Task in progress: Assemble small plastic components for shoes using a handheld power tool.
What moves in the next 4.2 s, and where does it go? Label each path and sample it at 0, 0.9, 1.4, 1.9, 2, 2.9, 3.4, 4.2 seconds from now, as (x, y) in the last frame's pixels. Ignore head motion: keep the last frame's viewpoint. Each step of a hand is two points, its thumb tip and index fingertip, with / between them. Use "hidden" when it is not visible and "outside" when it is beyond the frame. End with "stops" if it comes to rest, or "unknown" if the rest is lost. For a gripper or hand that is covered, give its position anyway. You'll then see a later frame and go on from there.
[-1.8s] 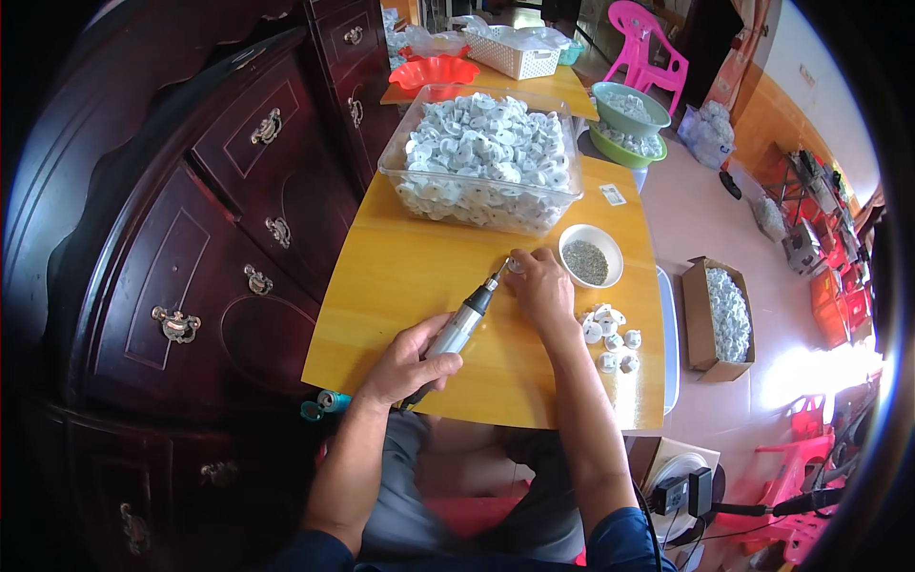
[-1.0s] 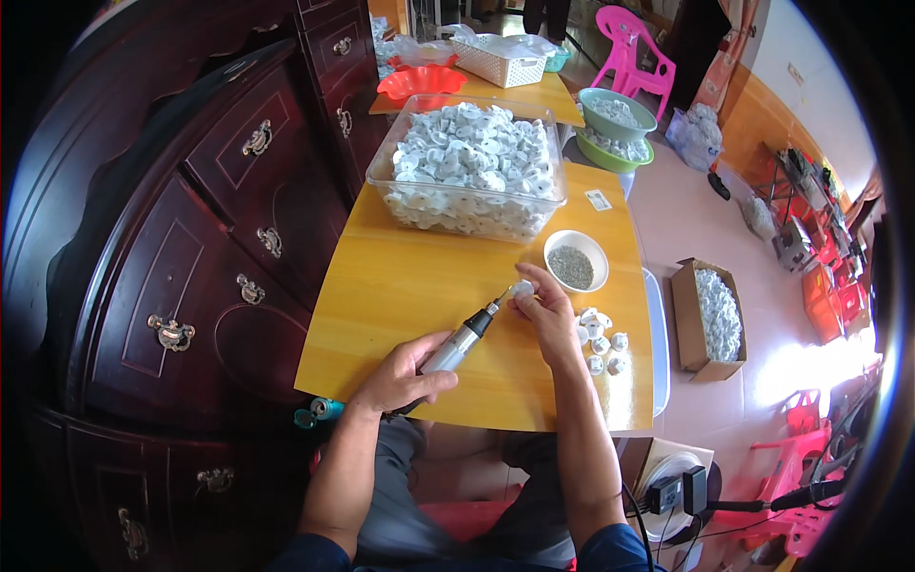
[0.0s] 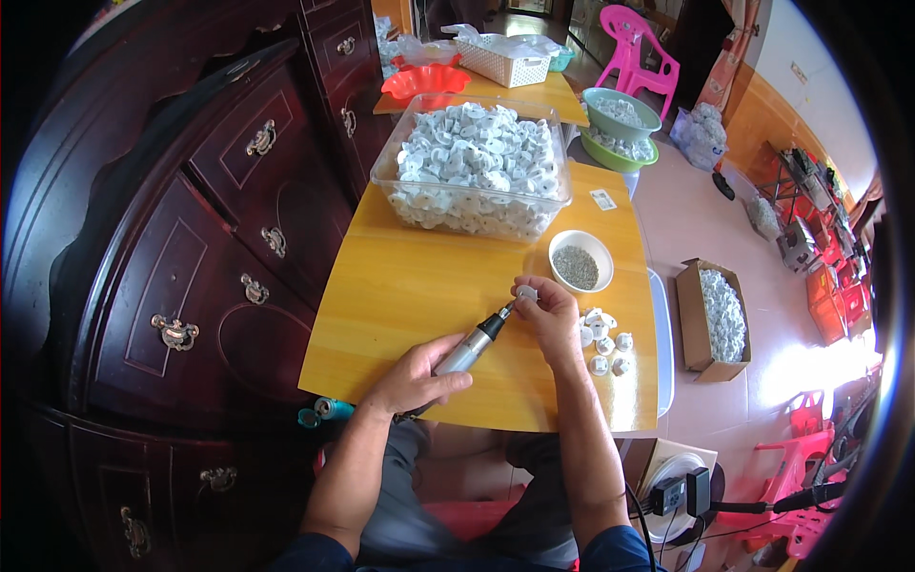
silver and black electric screwdriver: (469, 350) (470, 350) (473, 353) (451, 369) (450, 367) (461, 366) (418, 344) (373, 257)
left hand: (473, 379)/(480, 339) (469, 373)/(479, 343) (468, 380)/(479, 350) (445, 381)/(443, 340) (440, 376)/(440, 338) (436, 370)/(432, 331) (422, 359)/(405, 326) (389, 283)/(367, 243)
right hand: (519, 297)/(519, 281) (514, 304)/(515, 290) (516, 306)/(517, 291) (554, 336)/(556, 320) (565, 329)/(567, 315) (585, 309)/(557, 322) (583, 260)/(572, 260) (487, 207)/(487, 181)

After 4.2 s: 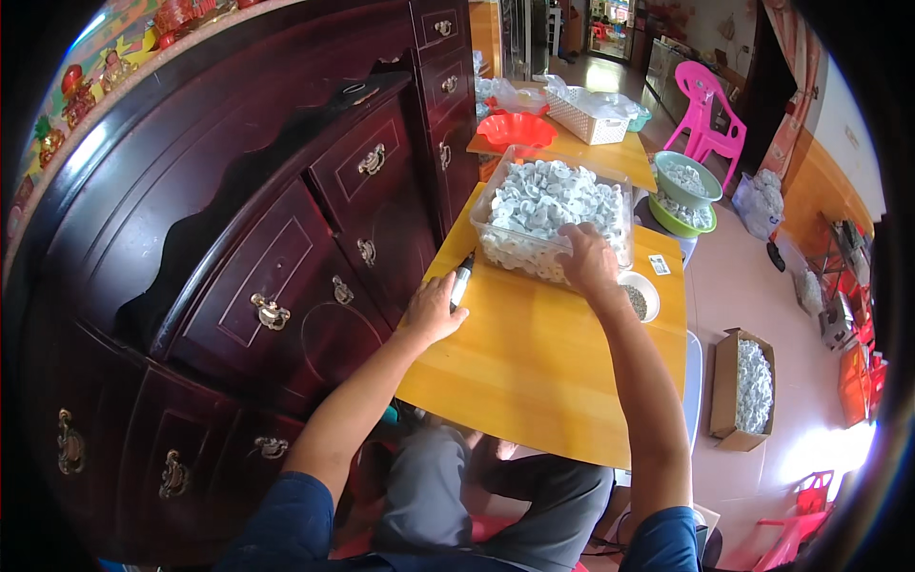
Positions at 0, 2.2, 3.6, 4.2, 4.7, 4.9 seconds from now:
silver and black electric screwdriver: (459, 285) (469, 300) stops
clear bin of white plastic parts: (552, 214) (560, 232) stops
handful of white plastic components: hidden (552, 187) (562, 193) (563, 253) (545, 326) (554, 331)
left hand: (462, 308)/(448, 270) (548, 171)/(533, 181) (565, 163)/(559, 163) (566, 227)/(558, 209) (539, 321)/(537, 306) (542, 319)/(542, 305)
right hand: (559, 258)/(563, 235) (561, 169)/(563, 187) (577, 161)/(563, 172) (589, 220)/(576, 220) (552, 320)/(553, 311) (552, 324)/(563, 311)

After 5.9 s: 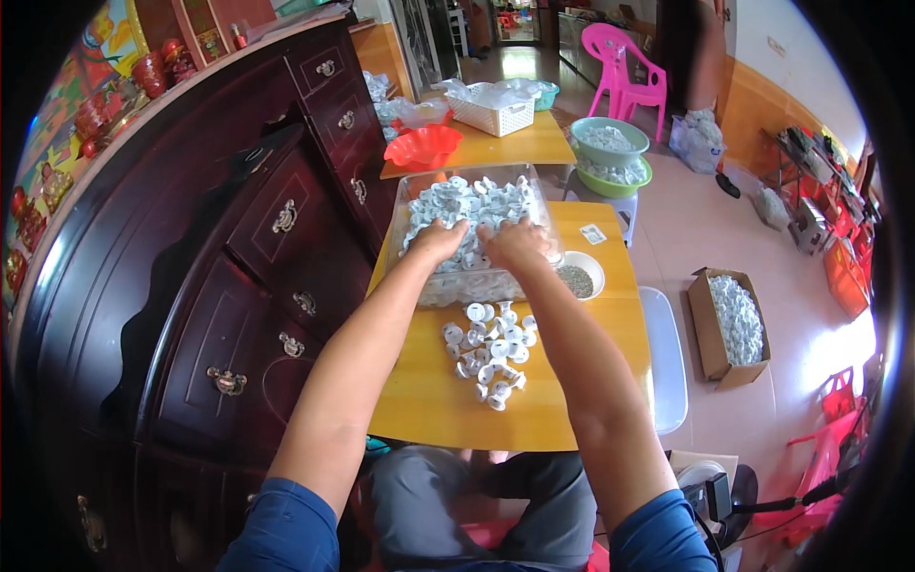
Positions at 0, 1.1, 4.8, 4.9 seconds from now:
silver and black electric screwdriver: (387, 329) (387, 329) (331, 446) (365, 510)
handful of white plastic components: (472, 236) (479, 197) (485, 330) (485, 330)
left hand: (465, 221)/(438, 219) (470, 186)/(478, 187) (345, 435)/(353, 415) (380, 489)/(379, 462)
right hand: (480, 229)/(505, 223) (486, 186)/(488, 180) unknown

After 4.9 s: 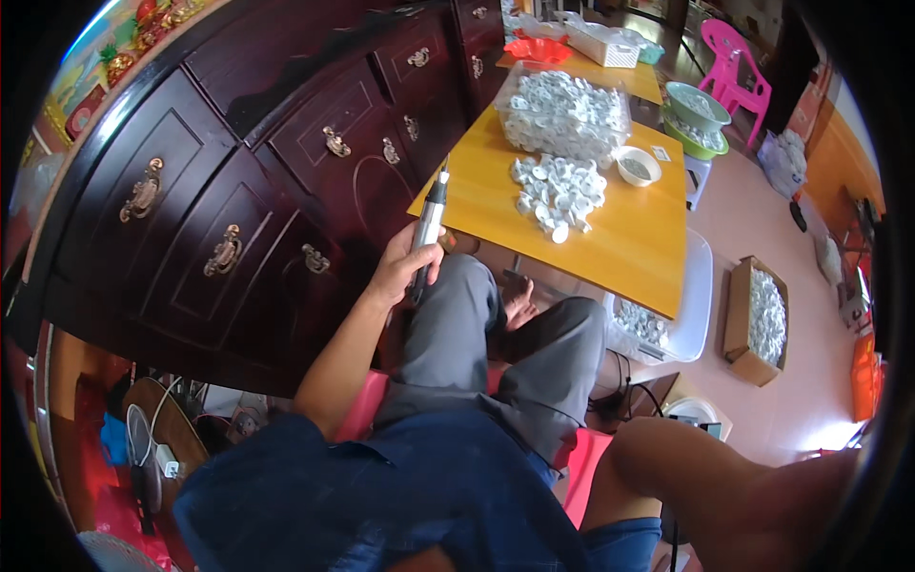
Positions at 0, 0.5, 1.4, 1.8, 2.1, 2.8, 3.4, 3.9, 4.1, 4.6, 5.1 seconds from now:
silver and black electric screwdriver: (429, 229) (467, 287) (461, 286) (465, 292) (490, 289) (498, 294) (517, 292) (520, 297) stops
white bowl of small metal parts: (636, 166) (636, 166) (639, 173) (640, 209) stops
left hand: (436, 249)/(442, 234) (474, 319)/(474, 299) (466, 329)/(460, 311) (470, 336)/(471, 313) (491, 336)/(491, 316) (502, 340)/(503, 318) (521, 333)/(523, 307) (517, 342)/(520, 304) (520, 348)/(525, 311) stops

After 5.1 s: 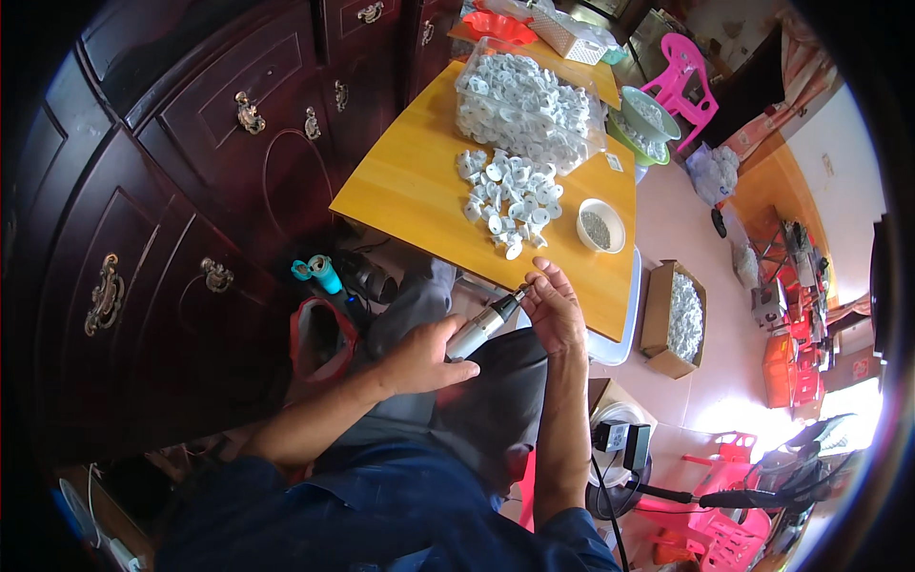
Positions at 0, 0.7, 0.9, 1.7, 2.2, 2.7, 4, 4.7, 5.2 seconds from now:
silver and black electric screwdriver: (479, 330) (463, 304) (466, 309) (467, 317) (466, 318) (465, 318) (465, 317) (466, 316) (469, 323)
small white plastic component: hidden (524, 254) (525, 268) (516, 274) (514, 276) (513, 276) (515, 277) (513, 274) (574, 271)
left hand: (474, 371)/(473, 331) (467, 341)/(456, 311) (468, 343)/(458, 319) (468, 351)/(460, 322) (471, 349)/(455, 329) (471, 351)/(456, 331) (464, 345)/(459, 326) (465, 343)/(465, 331) (474, 355)/(468, 336)
right hand: (542, 275)/(537, 264) (510, 257)/(520, 246) (516, 272)/(520, 257) (513, 275)/(513, 264) (513, 276)/(513, 264) (511, 278)/(512, 264) (510, 280)/(512, 267) (507, 279)/(510, 265) (571, 274)/(576, 259)

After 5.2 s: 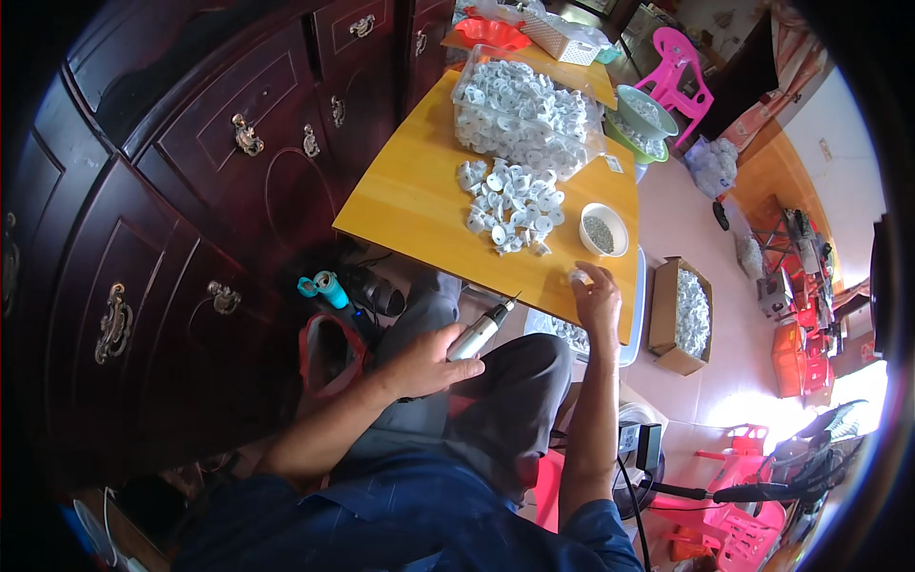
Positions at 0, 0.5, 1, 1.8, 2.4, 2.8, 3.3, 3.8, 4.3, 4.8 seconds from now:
small white plastic component: (579, 277) (606, 274) stops
small white plastic component: (540, 249) (540, 249) (540, 249) (540, 249) (540, 249) (540, 249) (540, 249) (541, 245) (548, 274) (549, 291)
right hand: (577, 279)/(580, 264) (593, 230)/(595, 229) (595, 231)/(593, 227) (537, 279)/(535, 277) (537, 285)/(537, 281) (538, 283)/(537, 279) (542, 280)/(533, 269) (534, 244)/(547, 237) (548, 279)/(550, 271) (545, 288)/(547, 274)

